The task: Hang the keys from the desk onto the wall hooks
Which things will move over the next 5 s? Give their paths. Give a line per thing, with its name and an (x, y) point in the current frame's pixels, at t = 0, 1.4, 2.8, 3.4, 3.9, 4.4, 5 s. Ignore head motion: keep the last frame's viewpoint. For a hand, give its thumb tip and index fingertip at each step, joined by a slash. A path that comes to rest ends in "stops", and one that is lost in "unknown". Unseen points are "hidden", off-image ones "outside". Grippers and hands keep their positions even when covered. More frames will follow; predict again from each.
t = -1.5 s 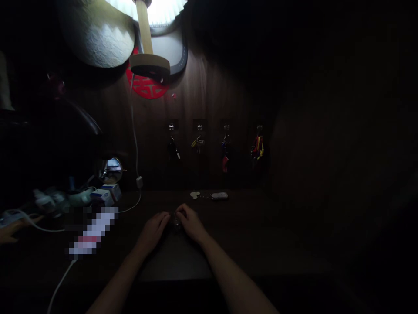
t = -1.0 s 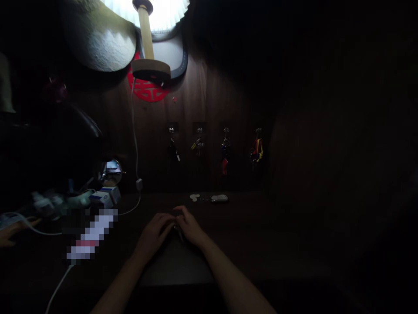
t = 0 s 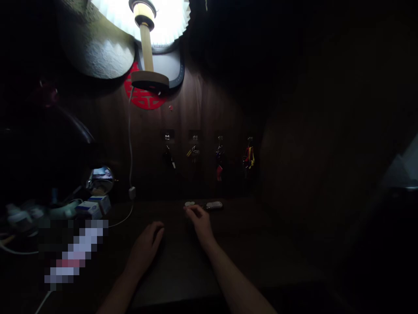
keychain with white fob and round tags: (208, 205) (208, 205) (208, 205) (208, 205) (208, 205) (190, 220) (178, 235)
left hand: (163, 229)/(164, 227) (164, 227)/(167, 234) (167, 232)/(168, 236) (168, 235)/(170, 238) (168, 236)/(169, 239) (166, 236)/(170, 232) (167, 236)/(171, 235)
right hand: (187, 209)/(186, 210) (196, 153)/(195, 147) (217, 220)/(212, 220) (212, 224)/(208, 226) (212, 213)/(212, 202) (192, 227)/(191, 223) (184, 250)/(177, 231)

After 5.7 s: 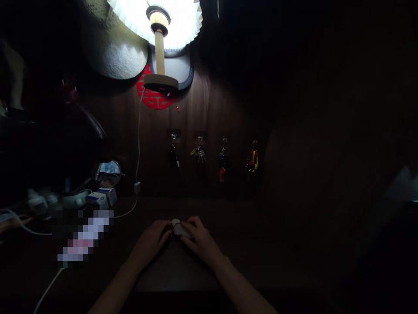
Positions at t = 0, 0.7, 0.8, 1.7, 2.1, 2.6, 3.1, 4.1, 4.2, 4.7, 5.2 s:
keychain with white fob and round tags: (179, 229) (177, 230) (177, 231) (175, 243) (177, 238) (175, 238) (176, 254) (178, 243) (181, 240) (203, 219) (206, 218)
left hand: (169, 232)/(173, 226) (165, 227)/(168, 225) (164, 227)/(168, 225) (165, 228)/(171, 226) (171, 231)/(173, 223) (170, 228)/(174, 219) (170, 229)/(174, 228) (167, 226)/(168, 226) (165, 224)/(167, 224) (169, 227)/(170, 229) (168, 227)/(170, 230)
right hand: (184, 239)/(179, 224) (179, 243)/(178, 221) (178, 244)/(177, 220) (173, 224)/(173, 229) (177, 219)/(177, 224) (180, 216)/(176, 220) (175, 222)/(173, 225) (180, 220)/(178, 223) (184, 219)/(182, 220) (207, 203)/(205, 206) (211, 200)/(210, 204)

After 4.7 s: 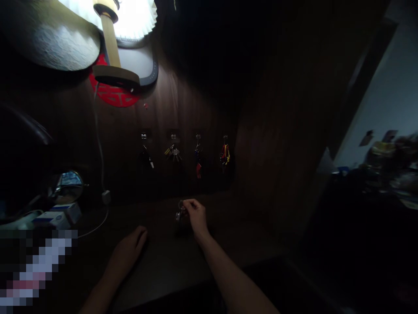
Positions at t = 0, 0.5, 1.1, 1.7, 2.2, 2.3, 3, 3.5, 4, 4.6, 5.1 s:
keychain with white fob and round tags: (182, 218) (186, 216) (183, 200) (186, 193) (157, 172) (151, 169) (147, 165) stops
left hand: (146, 234)/(148, 235) (146, 233)/(148, 236) (145, 233)/(147, 237) (144, 234)/(147, 237) (144, 231)/(147, 238) (144, 231)/(147, 237) (143, 230)/(147, 236) (143, 230)/(146, 236) (144, 231)/(147, 236) (145, 233)/(146, 240) (150, 242)/(151, 246)
right hand: (184, 201)/(183, 205) (188, 198)/(188, 202) (187, 179)/(189, 184) (188, 172)/(189, 176) (156, 151)/(158, 155) (150, 147)/(152, 150) (145, 145)/(145, 149) (146, 163)/(150, 158) (153, 199)/(153, 202) (195, 221)/(192, 224) (197, 222)/(195, 225)

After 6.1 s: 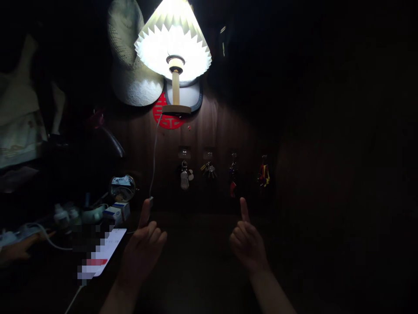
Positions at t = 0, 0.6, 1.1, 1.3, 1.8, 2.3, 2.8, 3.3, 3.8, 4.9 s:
left hand: (149, 226)/(148, 204) (150, 224)/(152, 208) (166, 250)/(166, 256) (167, 248)/(169, 251) (184, 181)/(172, 174) (193, 170)/(182, 169) (193, 166)/(192, 167) (192, 165)/(191, 167) (190, 158)/(189, 162) (164, 239)/(158, 228)
right hand: (243, 221)/(243, 202) (226, 214)/(219, 206) (210, 242)/(209, 245) (209, 243)/(208, 247) (211, 243)/(208, 245) (210, 242)/(208, 245) (203, 164)/(197, 160) (192, 158)/(186, 154) (193, 156)/(187, 155) (217, 233)/(204, 223)

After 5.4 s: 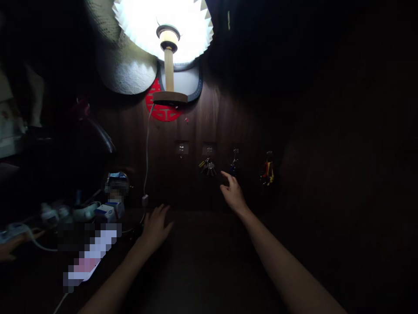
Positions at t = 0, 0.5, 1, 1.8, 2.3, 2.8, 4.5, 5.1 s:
small bunch of silver keys: (210, 167) (210, 166) (210, 164) (207, 158) (177, 234) hidden hidden hidden
key bunch with yellow tag: (205, 164) (207, 164) (207, 163) (205, 157) (175, 233) hidden hidden hidden
left hand: (170, 222)/(169, 207) (215, 165)/(206, 161) (217, 167)/(213, 165) (216, 158)/(214, 160) (186, 232)/(181, 232) (221, 185)/(216, 177) (234, 197)/(227, 189) (278, 175)/(270, 175)
right hand: (223, 186)/(220, 172) (213, 176)/(209, 166) (222, 163)/(213, 153) (218, 158)/(210, 153) (235, 178)/(222, 167) (241, 179)/(237, 168) (280, 171)/(269, 172) (286, 176)/(276, 165)

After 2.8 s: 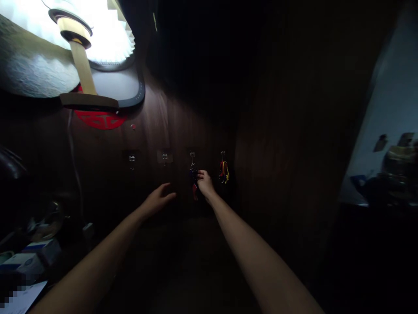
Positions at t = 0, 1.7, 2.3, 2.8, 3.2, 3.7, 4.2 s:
keys with red and yellow straps: (224, 172) (224, 172) (222, 170) (224, 169) (227, 161) (165, 254) (144, 285)
left hand: (175, 194)/(172, 185) (192, 202)/(187, 195) (230, 172)/(225, 174) (231, 174)/(227, 175) (233, 168)/(229, 168) (171, 239)/(169, 236) (80, 298)/(82, 279)
right hand: (199, 182)/(195, 171) (231, 168)/(224, 171) (237, 172)/(229, 164) (233, 165)/(223, 155) (228, 160)/(222, 157) (220, 209)/(210, 195) (167, 264)/(158, 253)

